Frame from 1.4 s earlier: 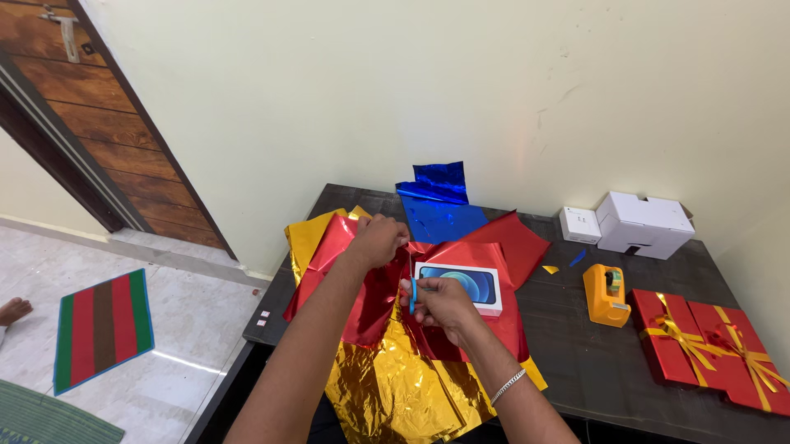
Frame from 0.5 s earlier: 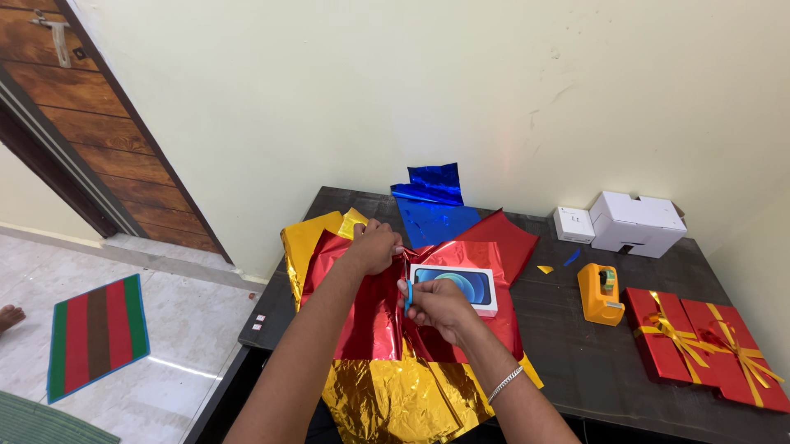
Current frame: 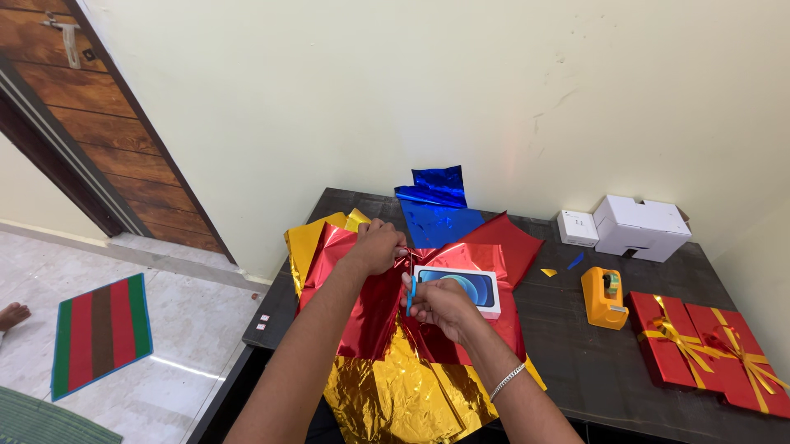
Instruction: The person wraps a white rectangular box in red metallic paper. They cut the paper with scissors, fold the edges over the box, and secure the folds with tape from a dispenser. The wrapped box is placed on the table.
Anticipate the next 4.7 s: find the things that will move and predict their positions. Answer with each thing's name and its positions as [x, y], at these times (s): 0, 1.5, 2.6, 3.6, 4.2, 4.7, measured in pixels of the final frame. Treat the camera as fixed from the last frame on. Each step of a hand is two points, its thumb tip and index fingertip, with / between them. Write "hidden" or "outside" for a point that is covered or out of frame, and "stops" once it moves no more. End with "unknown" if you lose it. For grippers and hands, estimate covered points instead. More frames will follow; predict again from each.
large red metallic sheet: [342, 286] [333, 288] [326, 275] [329, 274] [328, 271] [325, 268]
right hand: [403, 276]/[406, 297] [405, 271]/[405, 292] [410, 270]/[408, 292] [417, 284]/[411, 294] [419, 267]/[412, 289] [418, 266]/[415, 284]

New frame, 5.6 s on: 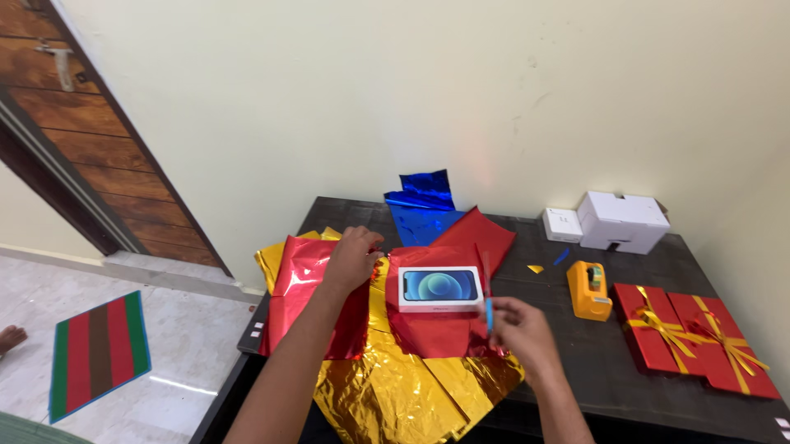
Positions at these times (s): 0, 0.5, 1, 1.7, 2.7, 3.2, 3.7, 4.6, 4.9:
blue-handled scissors: [488, 301] [560, 315] [565, 316] [612, 331] stops
white iPhone box: [441, 287] [441, 287] [441, 287] [441, 287] [451, 302] [475, 315] [474, 308] [477, 309] [489, 311]
red metallic wrapping paper piece: [439, 313] [439, 313] [443, 315] [436, 317] [453, 326] [470, 337] [460, 334] [461, 334] [470, 333]
left hand: [381, 255]/[380, 240] [406, 259]/[403, 247] [427, 268]/[424, 249] [417, 254]/[417, 228] [443, 323]/[437, 284] [461, 332]/[467, 295] [451, 323]/[451, 266] [423, 278]/[428, 273] [422, 276]/[433, 275]
right hand: [483, 315]/[477, 302] [541, 324]/[562, 319] [547, 325]/[559, 319] [487, 336]/[524, 317] [502, 350]/[518, 332] [518, 347]/[552, 329] [472, 329]/[479, 293] [472, 334]/[481, 289] [482, 328]/[496, 287]

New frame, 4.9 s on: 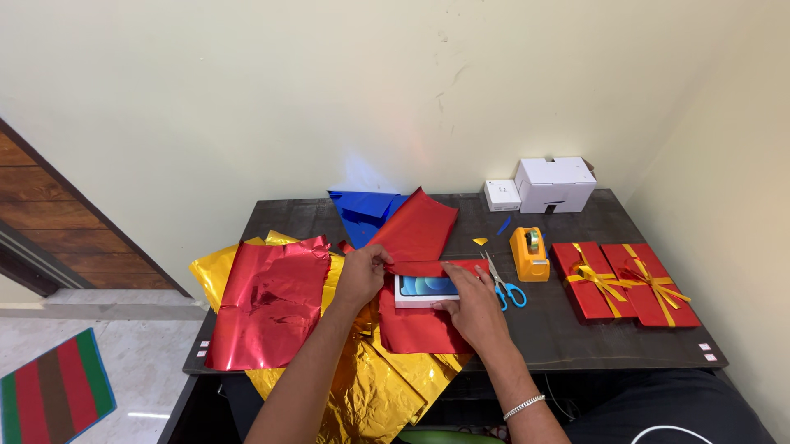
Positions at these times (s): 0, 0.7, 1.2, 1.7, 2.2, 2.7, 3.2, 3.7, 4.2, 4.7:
white iPhone box: [434, 287] [439, 283] [437, 284] [440, 290] [445, 293] [444, 292] [445, 284] [476, 257] [450, 272] [442, 287]
red metallic wrapping paper piece: [428, 312] [434, 314] [428, 315] [439, 316] [445, 317] [439, 322] [443, 316] [468, 296] [451, 306] [440, 317]
large red metallic sheet: [270, 303] [270, 303] [270, 303] [270, 303] [270, 303] [270, 303] [270, 285] [288, 258] [251, 252] [238, 250]
gold foil sheets: [348, 359] [348, 359] [348, 359] [348, 359] [348, 359] [348, 359] [344, 330] [338, 307] [297, 311] [292, 295]
left hand: [377, 266]/[387, 263] [399, 272]/[398, 270] [410, 274]/[408, 272] [430, 320]/[419, 276] [433, 317]/[425, 281] [399, 299]/[384, 270] [368, 321]/[348, 288] [403, 298]/[371, 271] [365, 303]/[328, 265] [365, 309]/[346, 270]
right hand: [437, 306]/[444, 263] [463, 306]/[487, 263] [450, 313]/[450, 291] [498, 300]/[487, 285] [496, 306]/[500, 293] [434, 334]/[439, 283] [433, 321]/[443, 256] [459, 290]/[490, 231] [439, 309]/[455, 240] [432, 326]/[433, 252]

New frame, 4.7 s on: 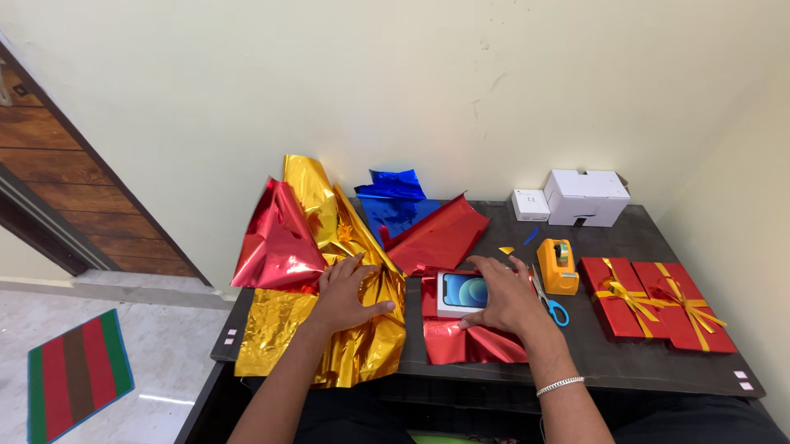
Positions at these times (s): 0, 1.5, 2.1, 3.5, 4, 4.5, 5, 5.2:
blue-handled scissors: [547, 300] [547, 300] [547, 300] [368, 280] [361, 282] stops
white iPhone box: [474, 294] [487, 298] [487, 298] [487, 298] [487, 298] [494, 297] stops
red metallic wrapping paper piece: [470, 324] [491, 327] [491, 327] [491, 327] [491, 327] [496, 326] [490, 326] [488, 326]
large red metallic sheet: [274, 241] [311, 275] [309, 272] stops
gold foil sheets: [323, 290] [298, 306] stops
angular red foil offcut: [442, 236] [371, 253] stops
left hand: [391, 309]/[374, 269] [356, 318]/[354, 305] [357, 298]/[356, 283] [351, 294]/[345, 260] [353, 286]/[336, 277] [393, 262]/[383, 254] [463, 257]/[454, 239] [453, 261]/[456, 250]
right hand: [460, 332]/[466, 257] [360, 294]/[357, 286] [441, 292]/[432, 279] [370, 295]/[375, 269] [481, 294]/[489, 285] [499, 304]/[512, 293] [494, 309]/[506, 295] [492, 309]/[505, 295]

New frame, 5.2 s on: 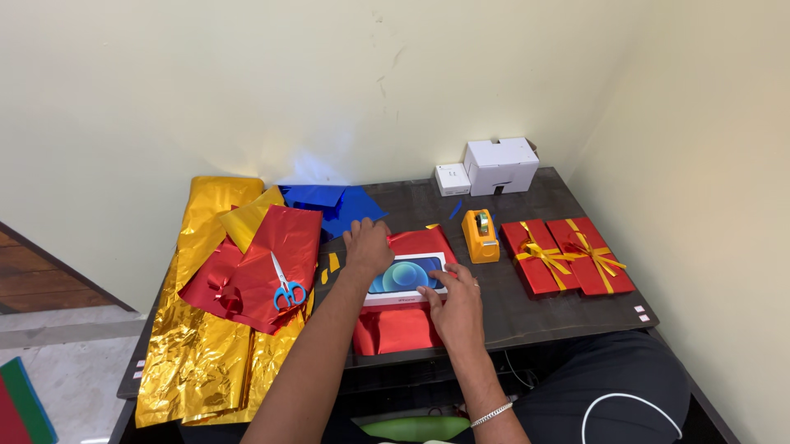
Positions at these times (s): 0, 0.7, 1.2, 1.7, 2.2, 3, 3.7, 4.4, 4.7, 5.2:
red metallic wrapping paper piece: [402, 306] [406, 311] [404, 313] [402, 311] [396, 297] [405, 296] [403, 262] stops
left hand: [384, 247]/[387, 236] [388, 271]/[394, 267] [398, 307]/[392, 280] [396, 306]/[378, 266] [380, 290]/[366, 259] [381, 276]/[381, 260] [399, 294]/[385, 273] [381, 270]/[378, 246] [376, 269]/[377, 248] [365, 267]/[376, 248]
right hand: [421, 289]/[432, 273] [421, 298]/[433, 274] [420, 302]/[425, 267] [423, 296]/[425, 272] [414, 288]/[417, 261] [410, 358]/[415, 321] [406, 274]/[418, 270] [418, 286]/[423, 268] [420, 290]/[454, 249] [425, 287]/[433, 268]

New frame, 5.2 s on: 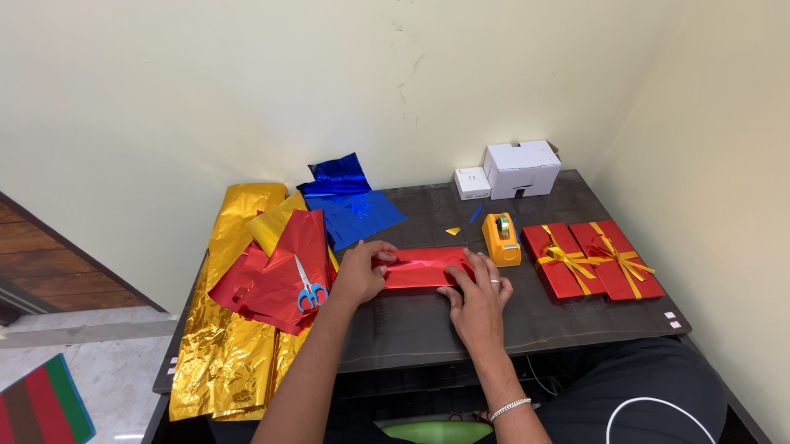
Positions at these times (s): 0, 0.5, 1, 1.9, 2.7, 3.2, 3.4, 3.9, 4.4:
red metallic wrapping paper piece: [422, 268] [418, 275] [421, 297] [430, 295] [417, 299] stops
left hand: [382, 270]/[393, 250] [368, 265]/[392, 248] [417, 295]/[407, 262] [436, 289]/[422, 258] [417, 295]/[404, 258] [415, 295]/[404, 265] [412, 294]/[401, 266] [409, 294]/[402, 266] [398, 296]/[407, 262]

